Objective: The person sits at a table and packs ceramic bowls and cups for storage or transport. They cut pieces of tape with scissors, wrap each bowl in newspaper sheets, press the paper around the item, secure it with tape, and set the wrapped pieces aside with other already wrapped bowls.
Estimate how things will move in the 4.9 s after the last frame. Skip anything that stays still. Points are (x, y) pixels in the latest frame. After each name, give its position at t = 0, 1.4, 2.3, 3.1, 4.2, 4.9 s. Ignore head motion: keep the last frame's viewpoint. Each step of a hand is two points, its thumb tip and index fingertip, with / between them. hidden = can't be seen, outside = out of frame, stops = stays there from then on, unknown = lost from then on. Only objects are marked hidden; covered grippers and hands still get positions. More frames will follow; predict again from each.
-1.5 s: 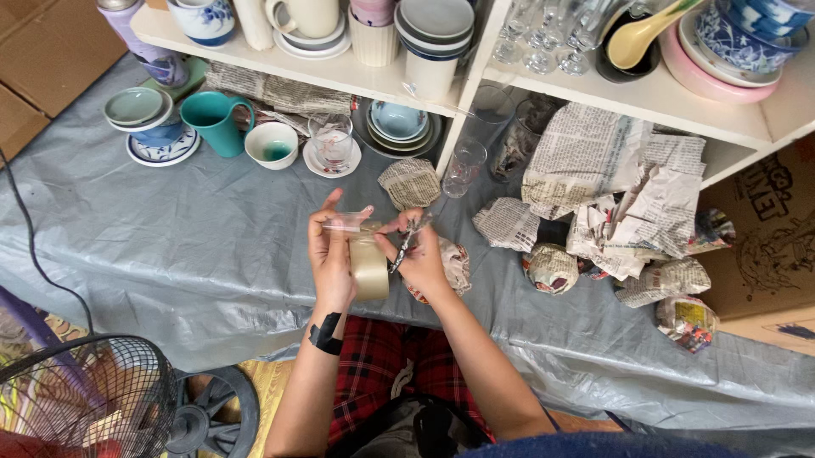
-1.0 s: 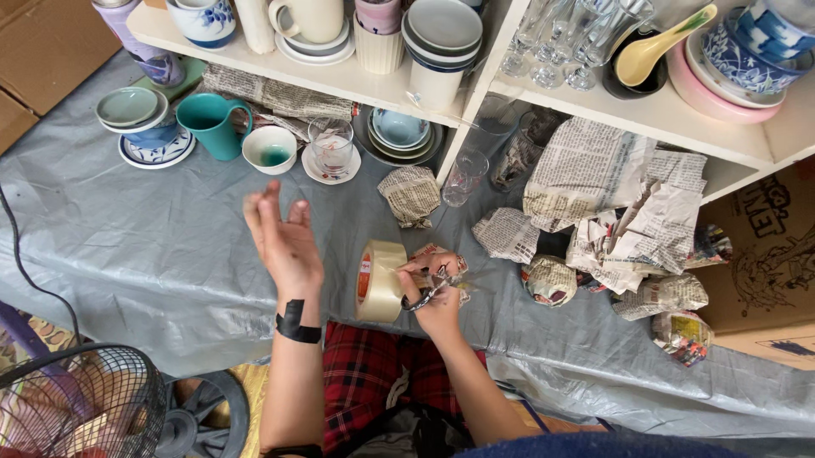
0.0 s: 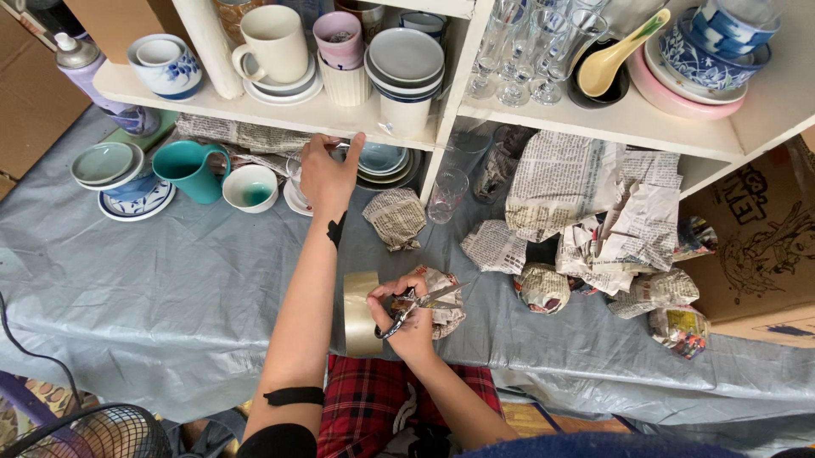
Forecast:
roll of clear tape: (362, 313) (370, 284) (344, 310) stops
metal scissors: (416, 303) (459, 343) (409, 300) (421, 265) (511, 192) (501, 13)
strip of clear tape: hidden hidden hidden (330, 267) (470, 154) (464, 24)
left hand: (362, 135)/(337, 145) (390, 305)/(339, 255) (336, 270)/(338, 269) (354, 277)/(336, 255) (352, 290)/(332, 244) (356, 289)/(339, 249)
right hand: (370, 303)/(395, 291) (396, 326)/(430, 323) (438, 318)/(411, 289) (421, 302)/(429, 257) (464, 184)/(498, 181) (474, 25)/(521, 17)

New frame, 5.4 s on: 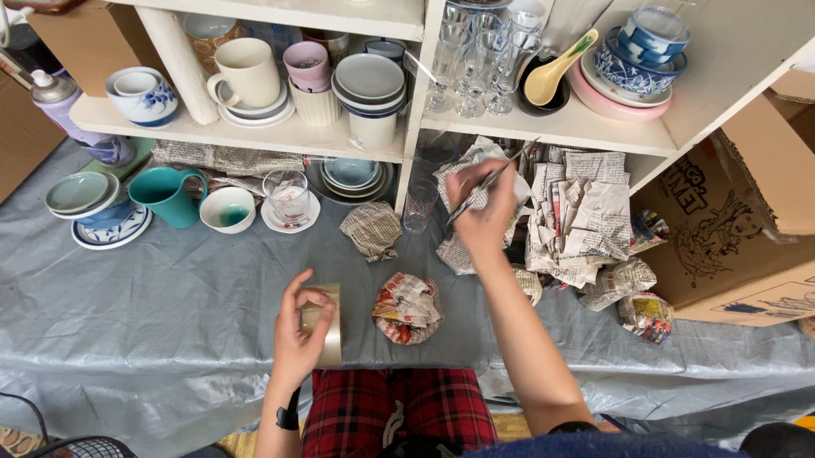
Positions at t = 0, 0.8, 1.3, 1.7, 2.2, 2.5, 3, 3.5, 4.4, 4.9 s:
roll of clear tape: (322, 324) (336, 322) (330, 316) (317, 326) (334, 317) (328, 313) (329, 315) (331, 314) (334, 313) (346, 318)
metal scissors: (485, 184) (363, 312) (399, 330) (504, 293) (433, 326) (402, 303) (393, 300) (406, 282) (383, 260) (302, 138)
strip of clear tape: hidden hidden hidden hidden hidden hidden hidden (305, 275) (344, 256) (323, 141)
left hand: (329, 308)/(310, 270) (359, 345)/(311, 301) (348, 332)/(329, 308) (299, 314)/(296, 314) (326, 284)/(333, 288) (309, 280)/(318, 282) (314, 284)/(324, 281) (307, 282)/(308, 264) (340, 285)/(303, 242) (342, 305)/(330, 276)
right hand: (450, 175)/(478, 174) (359, 315)/(364, 298) (372, 324)/(393, 314) (460, 305)/(478, 288) (425, 356)/(430, 314) (420, 328)/(409, 296) (399, 325)/(394, 297) (388, 314)/(389, 273) (356, 250)/(382, 241) (305, 161)/(323, 140)

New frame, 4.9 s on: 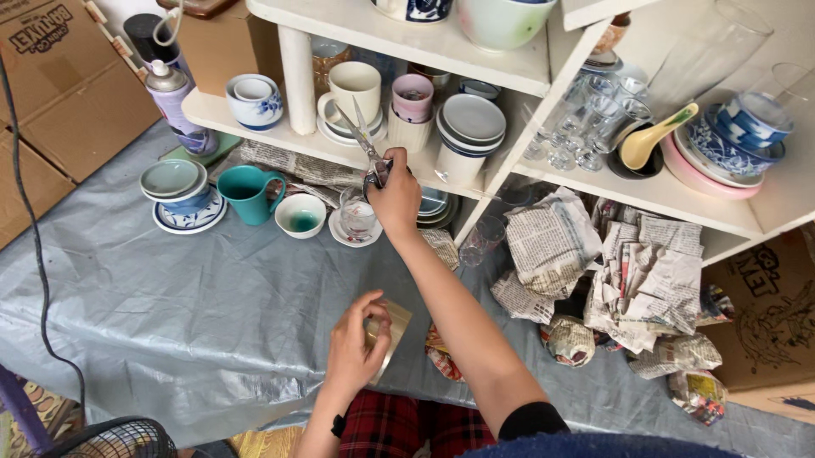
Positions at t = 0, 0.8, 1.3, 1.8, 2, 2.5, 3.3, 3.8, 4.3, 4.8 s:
roll of clear tape: (387, 337) (391, 334) (393, 343) (403, 328) (373, 321) (371, 314) (379, 330) (392, 342) (389, 344) (390, 335)
metal scissors: (369, 153) (367, 167) (408, 327) (437, 349) (407, 411) (402, 376) (490, 286) (447, 317) (445, 320) (442, 285)
left hand: (384, 323)/(378, 292) (384, 328)/(387, 295) (393, 328)/(381, 300) (412, 348)/(405, 295) (400, 353)/(362, 288) (393, 334)/(357, 270) (366, 301)/(380, 299) (378, 305)/(390, 303) (380, 296)/(396, 295) (371, 286)/(386, 270)
right hand: (366, 175)/(389, 159) (372, 184)/(392, 172) (410, 337)/(421, 318) (415, 337)/(440, 339) (389, 381)/(416, 383) (389, 351)/(414, 352) (454, 286)/(485, 262) (476, 336)/(456, 301) (467, 339)/(449, 315) (416, 285)/(442, 268)

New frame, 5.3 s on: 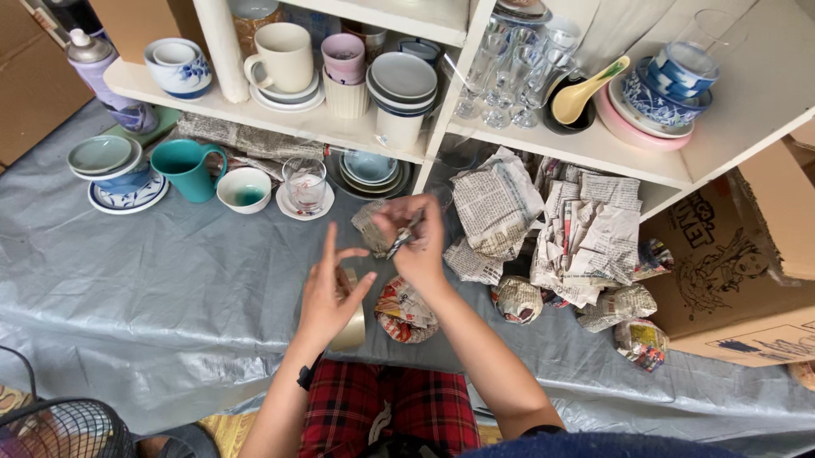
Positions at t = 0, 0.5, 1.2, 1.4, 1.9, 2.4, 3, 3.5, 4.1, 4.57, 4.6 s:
roll of clear tape: (345, 316) (345, 307) (347, 302) (348, 303) (336, 293) (345, 277) (342, 293) (341, 294) stops
metal scissors: (405, 234) (567, 7) (408, 266) (382, 277) (377, 286) (378, 302) (399, 287) (402, 293) (369, 266) (378, 279) (404, 271)
strip of clear tape: (376, 223) (495, 13) hidden hidden hidden hidden hidden hidden hidden hidden hidden
strip of clear tape: hidden hidden hidden hidden hidden hidden hidden hidden (345, 264) (346, 273) (371, 257)
left hand: (365, 276)/(332, 228) (365, 273)/(342, 233) (338, 275)/(330, 230) (342, 280)/(327, 229) (361, 324)/(337, 256) (363, 294)/(320, 248) (327, 260)/(337, 264) (337, 256)/(347, 263) (346, 265)/(344, 261) (353, 282)/(349, 265) (354, 282)/(349, 267)
right hand: (378, 216)/(404, 210) (503, 12)/(550, 12) (376, 271)/(405, 253) (358, 274)/(383, 261) (351, 284)/(372, 275) (350, 294)/(378, 286) (381, 312)/(405, 273) (427, 308)/(410, 284) (369, 273)/(375, 253) (375, 261)/(394, 256) (382, 248)/(406, 247)

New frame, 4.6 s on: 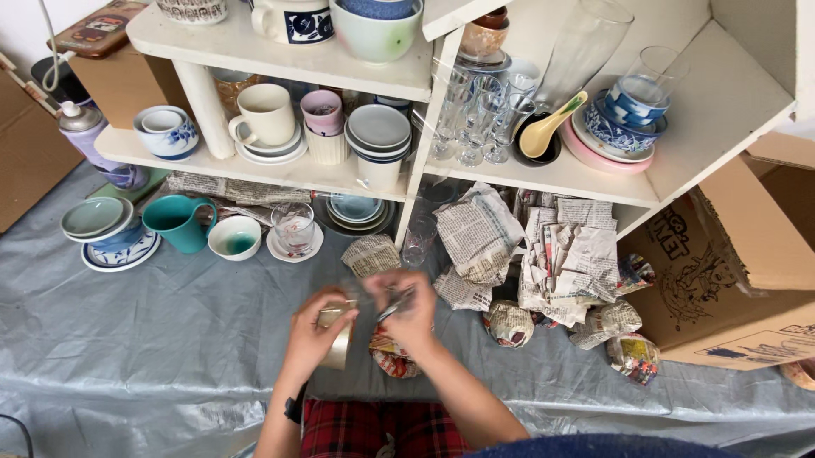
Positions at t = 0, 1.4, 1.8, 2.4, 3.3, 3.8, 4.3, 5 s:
roll of clear tape: (335, 336) (351, 334) (353, 312) (357, 302) (353, 311) (353, 306) (355, 295) (347, 296)
metal scissors: (396, 304) (379, 306) (403, 297) (392, 322) (412, 312) (426, 288) (375, 267) outside
strip of clear tape: hidden hidden hidden hidden hidden (345, 283) (357, 271) outside
left hand: (350, 317)/(344, 302) (355, 307)/(359, 300) (388, 314)/(378, 282) (374, 319)/(343, 267) (344, 285)/(348, 285) (343, 286)/(342, 283) (365, 302)/(351, 267) (346, 299)/(321, 261)
right hand: (373, 283)/(397, 280) (357, 312)/(380, 291) (392, 299)/(405, 286) (372, 318)/(390, 307) (412, 347)/(419, 309) (398, 315)/(412, 277) (382, 269)/(384, 251) outside

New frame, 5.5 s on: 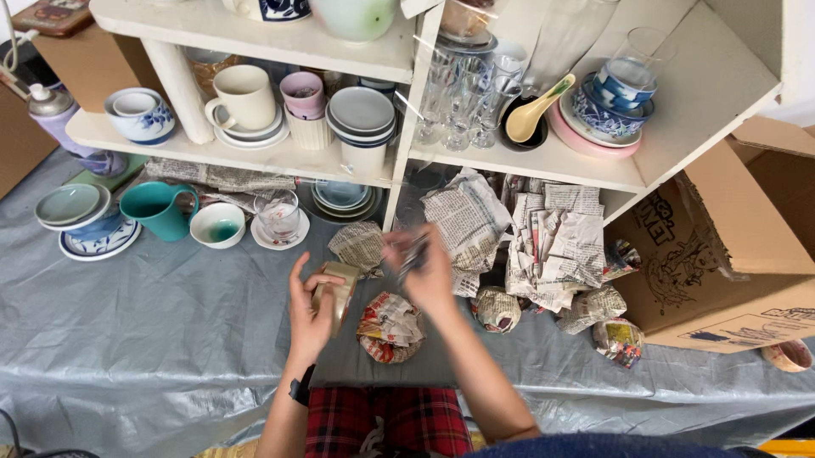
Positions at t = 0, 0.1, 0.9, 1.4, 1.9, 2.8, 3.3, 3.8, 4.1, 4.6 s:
roll of clear tape: (335, 295) (331, 300) (334, 285) (340, 290) (343, 290) (341, 296) (344, 303) (343, 307) (339, 304) (315, 290)
metal scissors: (411, 256) (366, 289) (369, 311) (374, 303) (388, 304) (366, 272) (372, 278) (364, 280) (358, 275) (350, 364)
strip of clear tape: hidden hidden hidden hidden hidden (314, 256) (242, 175) hidden hidden hidden
left hand: (327, 290)/(305, 254) (323, 294)/(300, 255) (354, 300)/(322, 253) (335, 293)/(340, 287) (318, 277)/(343, 277) (313, 267)/(329, 249) (249, 162)/(262, 169) (242, 169)/(196, 169) (353, 336)/(321, 286) (341, 314)/(294, 274)
right hand: (386, 250)/(406, 243) (343, 299)/(371, 279) (363, 313)/(370, 300) (380, 289)/(397, 278) (391, 335)/(397, 298) (352, 276)/(373, 262) (362, 280)/(379, 267) (368, 293)/(373, 273) (366, 288)/(368, 267) (351, 361)/(360, 345)

